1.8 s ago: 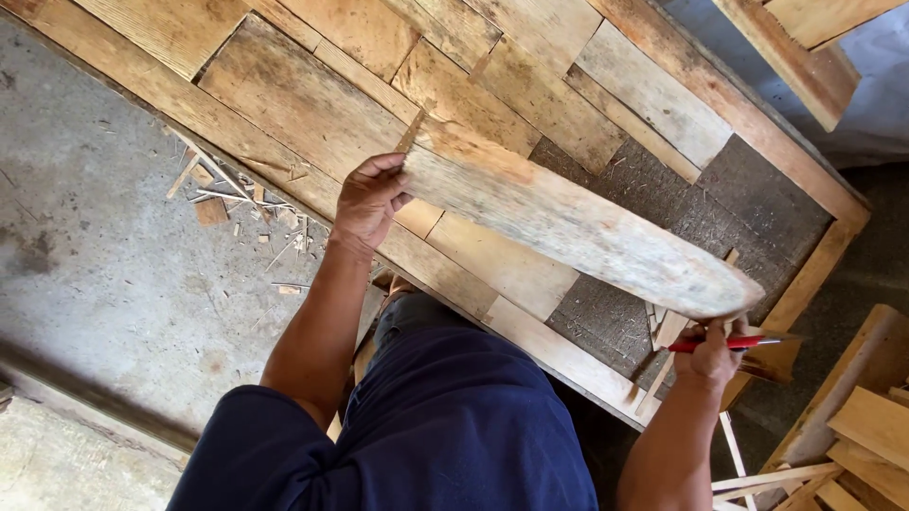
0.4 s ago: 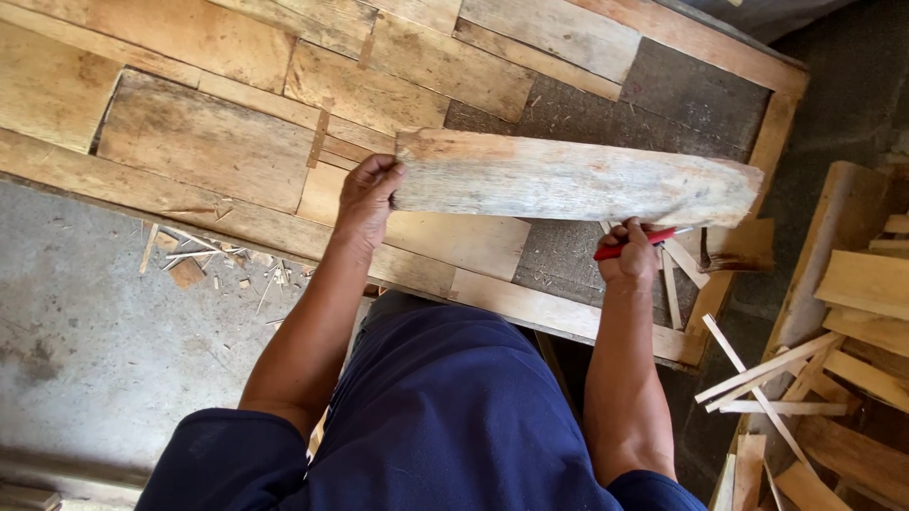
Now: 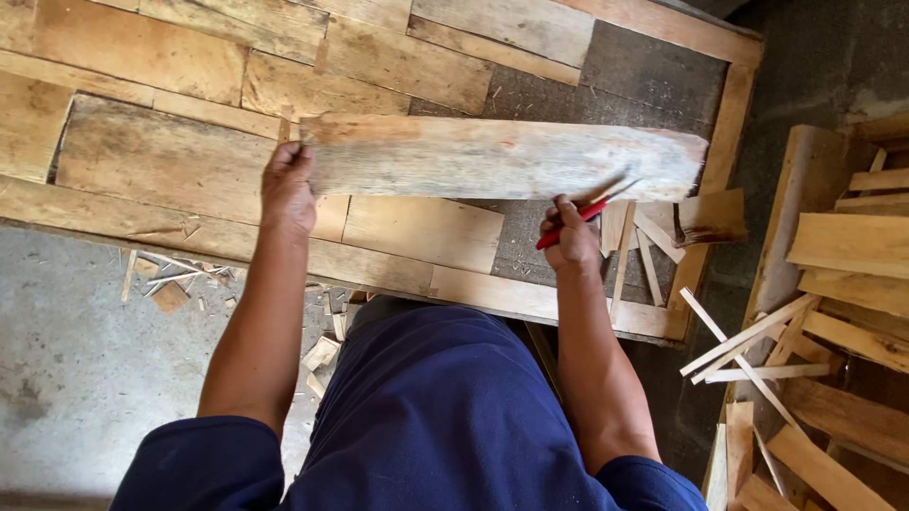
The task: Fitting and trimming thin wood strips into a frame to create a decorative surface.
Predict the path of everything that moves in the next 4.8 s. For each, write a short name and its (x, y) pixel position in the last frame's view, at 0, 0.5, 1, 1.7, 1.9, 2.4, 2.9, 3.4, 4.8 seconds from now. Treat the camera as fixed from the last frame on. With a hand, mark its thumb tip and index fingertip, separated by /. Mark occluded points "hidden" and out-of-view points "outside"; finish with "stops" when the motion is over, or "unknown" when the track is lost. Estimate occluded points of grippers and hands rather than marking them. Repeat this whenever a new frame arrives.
long weathered wood plank: (504, 159) (445, 161) (494, 162) (534, 167) (538, 167) (555, 168) (644, 135) (449, 113) (540, 130)
red utility knife: (575, 223) (595, 224) (608, 227) (641, 230) (643, 230) (635, 226) (662, 192) (554, 117) (728, 175)
left hand: (313, 151)/(307, 148) (252, 155)/(249, 151) (296, 153)/(290, 145) (340, 163)/(342, 153) (342, 164)/(345, 153) (371, 170)/(372, 163) (418, 223)/(413, 208) (456, 166)/(455, 157) (462, 146)/(461, 143)
right hand: (564, 196)/(562, 199) (588, 198)/(595, 197) (611, 200)/(612, 203) (647, 206)/(641, 209) (649, 208)/(641, 208) (639, 202)/(633, 204) (654, 162)/(650, 157) (545, 141)/(541, 137) (700, 174)/(708, 162)

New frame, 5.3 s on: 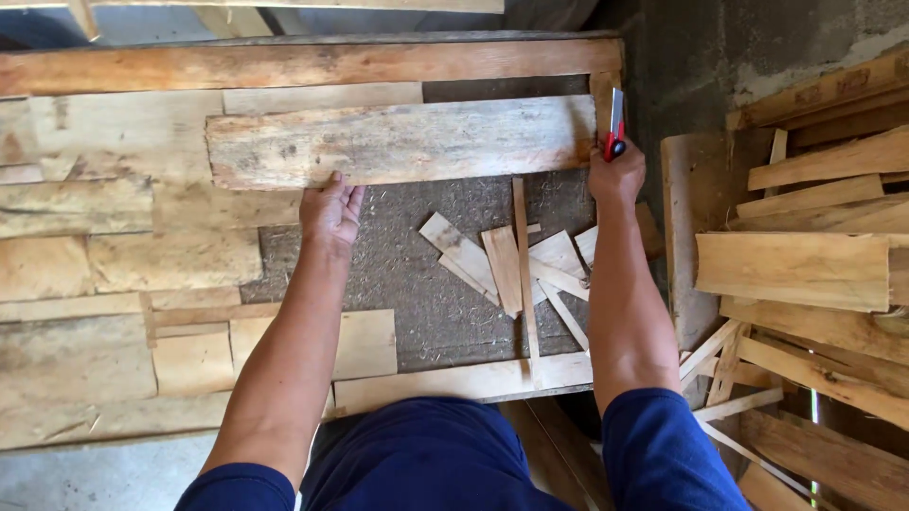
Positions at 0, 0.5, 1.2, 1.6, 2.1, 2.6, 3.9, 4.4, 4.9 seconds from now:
long weathered wood plank: (402, 143) (399, 118) (402, 117) (404, 110) (398, 110) (397, 115) (215, 234) (249, 238) (253, 239)
red utility knife: (615, 131) (604, 105) (606, 100) (610, 91) (612, 94) (607, 102) (465, 249) (504, 222) (557, 251)
short pale rectangular wood piece: (457, 248) (457, 248) (457, 248) (457, 248) (457, 248) (457, 248) (462, 206) (494, 180) (570, 188)
long narrow wood stick: (525, 277) (525, 277) (525, 277) (525, 277) (525, 277) (525, 277) (525, 277) (562, 198) (518, 297)
short tan wood slat: (503, 267) (503, 267) (503, 267) (503, 267) (503, 267) (503, 267) (503, 267) (530, 220) (514, 256)
left hand: (340, 173)/(330, 163) (345, 136)/(340, 129) (346, 134)/(341, 130) (349, 129)/(351, 128) (346, 125)/(345, 121) (346, 128)/(344, 125) (141, 304)/(143, 297) (180, 278)/(180, 275) (189, 279)/(185, 271)
right hand: (596, 148)/(605, 138) (583, 121)/(592, 116) (581, 120)/(589, 116) (588, 114)/(593, 110) (586, 115)/(593, 110) (585, 122)/(588, 116) (460, 266)/(485, 234) (486, 241)/(507, 222) (546, 238)/(540, 223)

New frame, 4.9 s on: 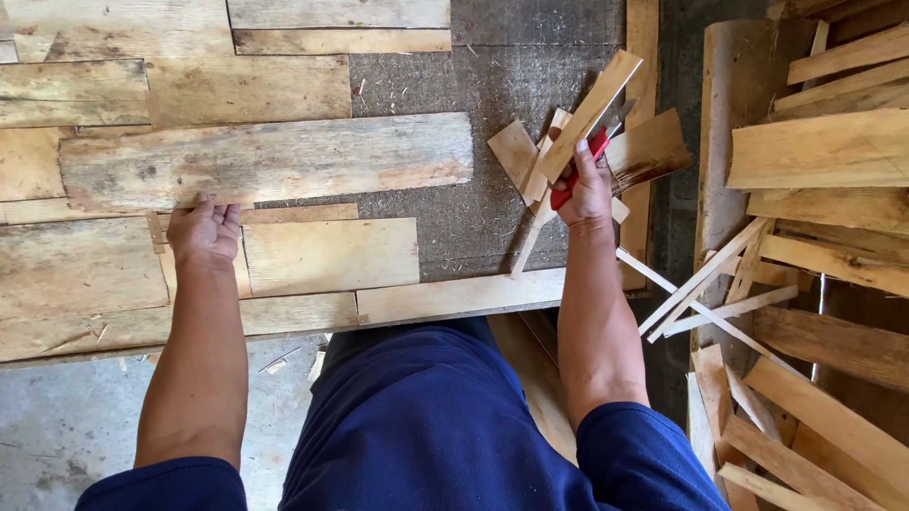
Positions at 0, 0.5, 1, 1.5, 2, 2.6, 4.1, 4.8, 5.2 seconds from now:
red utility knife: (589, 153) (552, 207) (531, 215) (467, 198) (482, 202) (480, 195) (475, 167) (454, 148) (456, 150)
short pale rectangular wood piece: (589, 114) (564, 141) (533, 151) (437, 172) (439, 145) stops
long narrow wood stick: (541, 216) (562, 160) stops
left hand: (204, 194)/(200, 186) (153, 199)/(195, 211) (158, 204)/(199, 221) (430, 169)/(429, 166) (435, 140)/(431, 135) (443, 166)/(449, 128) (448, 191)/(445, 130) (431, 193)/(443, 127) (441, 197)/(444, 120)
right hand: (581, 137)/(573, 127) (591, 166)/(548, 155) (564, 171)/(528, 160) (470, 189)/(435, 188) (457, 203)/(458, 199) (455, 200)/(459, 200) (475, 190)/(480, 164) (448, 174)/(461, 130) (465, 169)/(459, 130)

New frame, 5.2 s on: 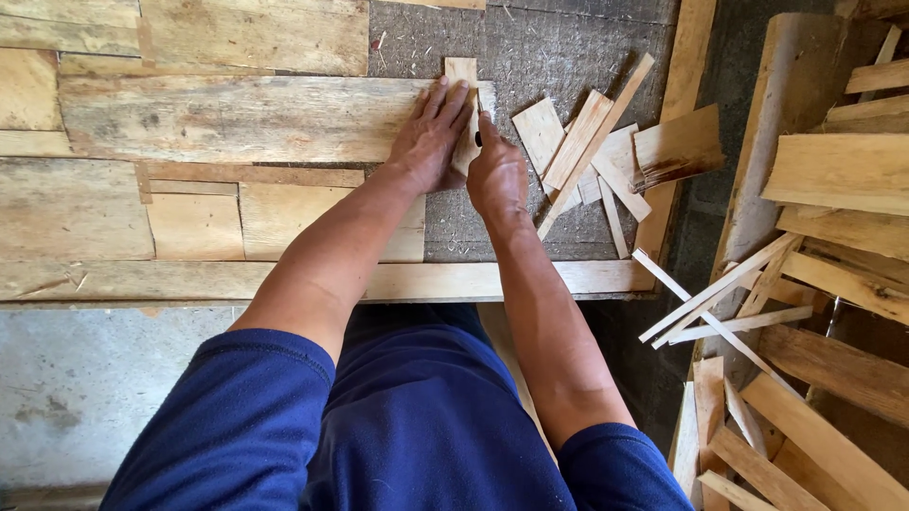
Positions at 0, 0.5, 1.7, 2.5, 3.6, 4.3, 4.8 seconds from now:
red utility knife: (479, 131) (478, 154) (490, 190) (486, 132) (486, 222) (485, 128) (485, 149)
left hand: (457, 182)/(470, 95) (454, 180)/(469, 93) (464, 190)/(469, 104) (460, 187)/(474, 97) (470, 200)/(468, 118) (469, 193)/(473, 113) (460, 190)/(475, 113)
right hand: (487, 153)/(485, 108) (496, 180)/(487, 137) (495, 217)/(497, 181) (499, 148)/(490, 117) (498, 242)/(494, 213) (492, 146)/(490, 115) (499, 174)/(490, 134)

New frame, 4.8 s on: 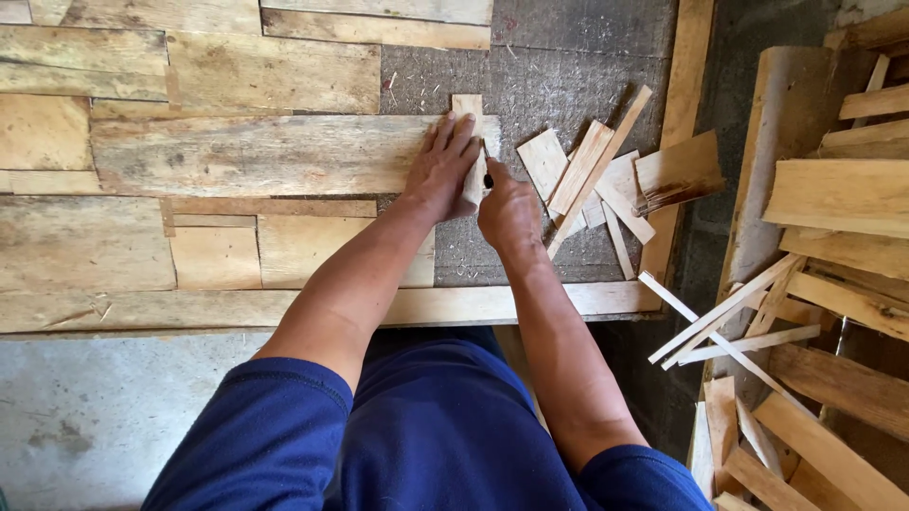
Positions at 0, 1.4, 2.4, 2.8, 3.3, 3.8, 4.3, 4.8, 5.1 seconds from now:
red utility knife: (487, 170) (500, 153) (491, 202) (490, 247) (501, 187) (494, 203) (525, 255) (561, 218) (521, 241)
left hand: (464, 210)/(477, 136) (458, 213)/(475, 145) (475, 216)/(477, 141) (477, 223)/(472, 149) (454, 209)/(478, 147) (473, 209)/(479, 137) (476, 223)/(477, 146) (472, 228)/(487, 161) (468, 223)/(476, 163)
right hand: (501, 194)/(492, 156) (507, 172)/(504, 141) (507, 229)/(494, 195) (500, 266)/(493, 235) (510, 210)/(502, 182) (504, 231)/(496, 193) (519, 261)/(523, 238) (548, 227)/(571, 234) (494, 193)/(509, 122)

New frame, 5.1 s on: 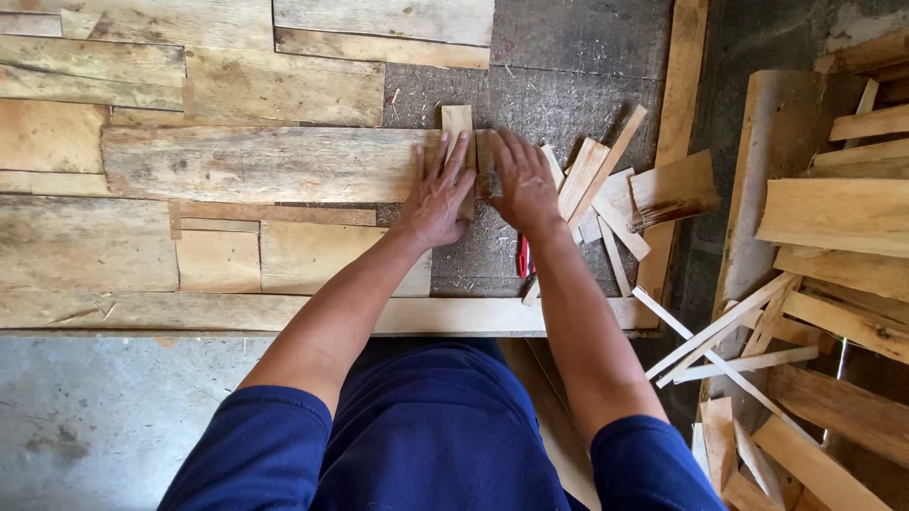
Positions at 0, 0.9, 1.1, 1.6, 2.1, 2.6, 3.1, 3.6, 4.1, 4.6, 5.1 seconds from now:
long weathered wood plank: (291, 163) (291, 163) (291, 163) (291, 163) (291, 163) (291, 163) (284, 161) (302, 159) (400, 70) (467, 1) (470, 0)
short pale rectangular wood piece: (459, 162) (455, 147) (455, 147) (434, 128) (466, 130) (509, 197) (514, 184) stops
small wood offcut: (484, 163) (488, 187) (431, 214) (227, 366) hidden hidden hidden hidden hidden hidden hidden
left hand: (462, 228)/(470, 170) (468, 195)/(459, 195) (429, 221)/(431, 222) (217, 376)/(218, 376) (176, 350)/(176, 369) (159, 232)/(155, 231) (227, 200)/(230, 200) (222, 193)/(218, 198) (303, 98)/(296, 98) (387, 10)/(383, 12) (397, 6)/(392, 4)
right hand: (487, 199)/(502, 131) (499, 171)/(498, 178) (447, 196)/(446, 203) (415, 171)/(449, 132) (438, 181)/(478, 150) (466, 243)/(507, 210) (460, 171)/(463, 165) (478, 168)/(475, 174) (606, 76)/(605, 74) (659, 12)/(662, 11) (650, 5)/(653, 5)

